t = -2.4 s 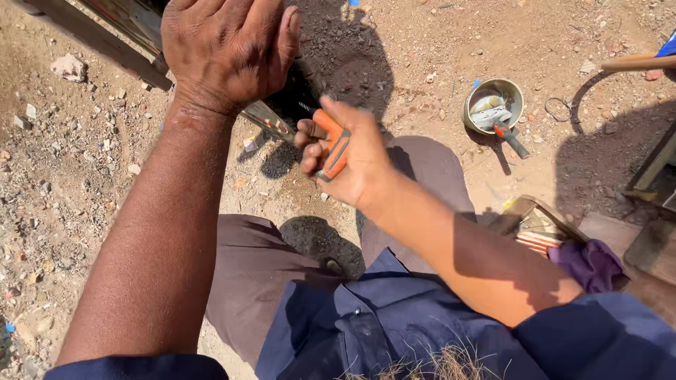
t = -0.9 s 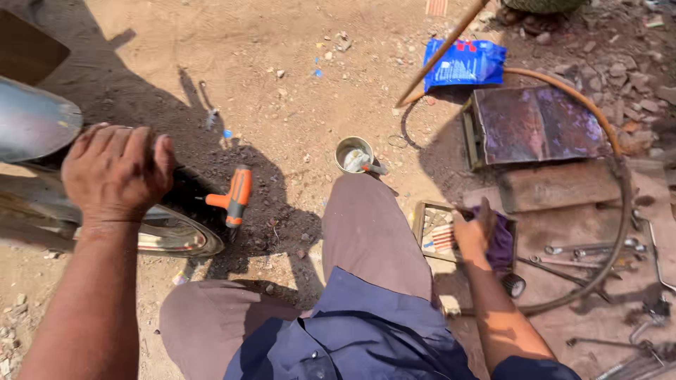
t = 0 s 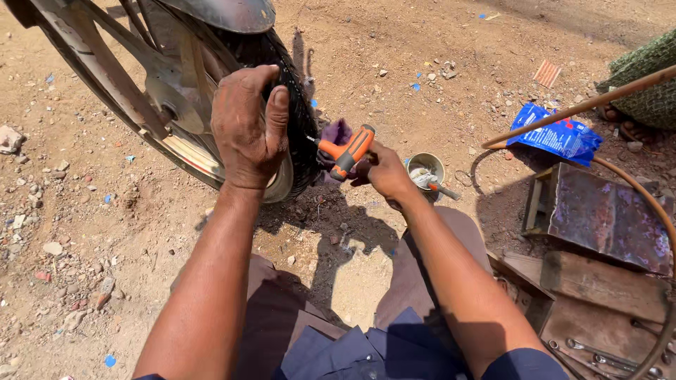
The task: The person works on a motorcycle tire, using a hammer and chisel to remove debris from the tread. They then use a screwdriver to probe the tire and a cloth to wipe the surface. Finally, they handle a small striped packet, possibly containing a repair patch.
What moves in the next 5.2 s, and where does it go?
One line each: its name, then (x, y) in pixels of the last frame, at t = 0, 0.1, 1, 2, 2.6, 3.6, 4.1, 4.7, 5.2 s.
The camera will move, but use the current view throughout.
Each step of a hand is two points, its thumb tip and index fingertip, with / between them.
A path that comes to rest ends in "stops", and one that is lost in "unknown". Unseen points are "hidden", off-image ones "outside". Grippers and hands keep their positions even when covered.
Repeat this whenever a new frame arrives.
purple cloth: (336, 137) (320, 230) (322, 226) (240, 166) (304, 214) (379, 222) (405, 225) (429, 249) (429, 249)
striped sheet of tire plug strips: (490, 249) (490, 249) (490, 249) (490, 249) (490, 249) (490, 249) (530, 243) (409, 194) (322, 211)
orange and black T-handle plug insertion needle: hidden hidden hidden hidden (504, 252) (483, 257) (555, 261) (463, 228) hidden
left hand: (278, 89)/(267, 74) (216, 140)/(218, 128) (288, 218)/(309, 183) (215, 207)/(248, 169) (291, 193)/(292, 198) (361, 241)/(349, 231) (413, 220)/(403, 213) (400, 198)/(396, 186) (311, 209)/(312, 180)
right hand: (367, 165)/(365, 155) (335, 210)/(328, 202) (332, 197)/(320, 191) (236, 179)/(243, 92) (442, 265)/(444, 259) (461, 260)/(474, 260) (534, 254)/(538, 251) (466, 208)/(460, 210) (503, 220)/(499, 210)

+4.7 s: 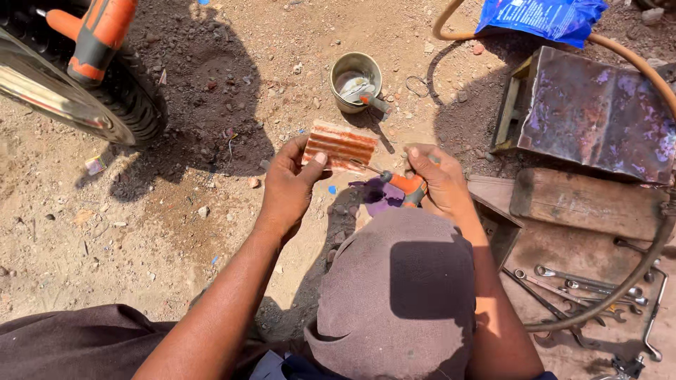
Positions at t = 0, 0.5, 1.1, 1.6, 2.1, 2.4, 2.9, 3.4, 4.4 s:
striped sheet of tire plug strips: (340, 147) (169, 198) (23, 245) (43, 216) (82, 200) (17, 177) (55, 187) (74, 205) (160, 205)
orange and black T-handle plug insertion needle: (409, 187) hidden hidden hidden hidden hidden hidden hidden (428, 205)
left hand: (328, 153)/(326, 136) (163, 192)/(157, 148) (65, 225)/(12, 179) (67, 194)/(104, 200) (82, 189)/(92, 182) (34, 161)/(60, 176) (89, 185)/(102, 178) (89, 203)/(71, 182) (155, 178)/(151, 163)
right hand: (419, 157)/(414, 158) (463, 170)/(459, 158) (117, 182)/(142, 173) (103, 173)/(122, 169) (137, 128)/(151, 139) (84, 139)/(113, 130) (114, 178)/(123, 148) (134, 168)/(137, 159) (532, 135)/(535, 141)

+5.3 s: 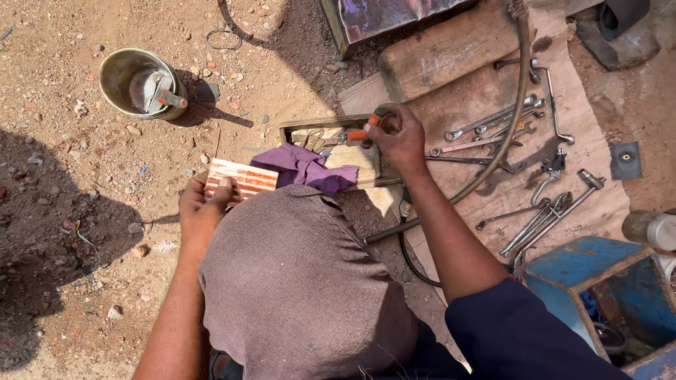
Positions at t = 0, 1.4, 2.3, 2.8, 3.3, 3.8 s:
striped sheet of tire plug strips: (242, 182) outside hidden hidden hidden hidden
orange and black T-handle plug insertion needle: (369, 129) outside outside outside outside outside
left hand: (227, 184)/(225, 177) outside outside outside/(50, 372) (66, 374)/(65, 352) outside
right hand: (367, 128)/(377, 116) outside outside outside outside outside

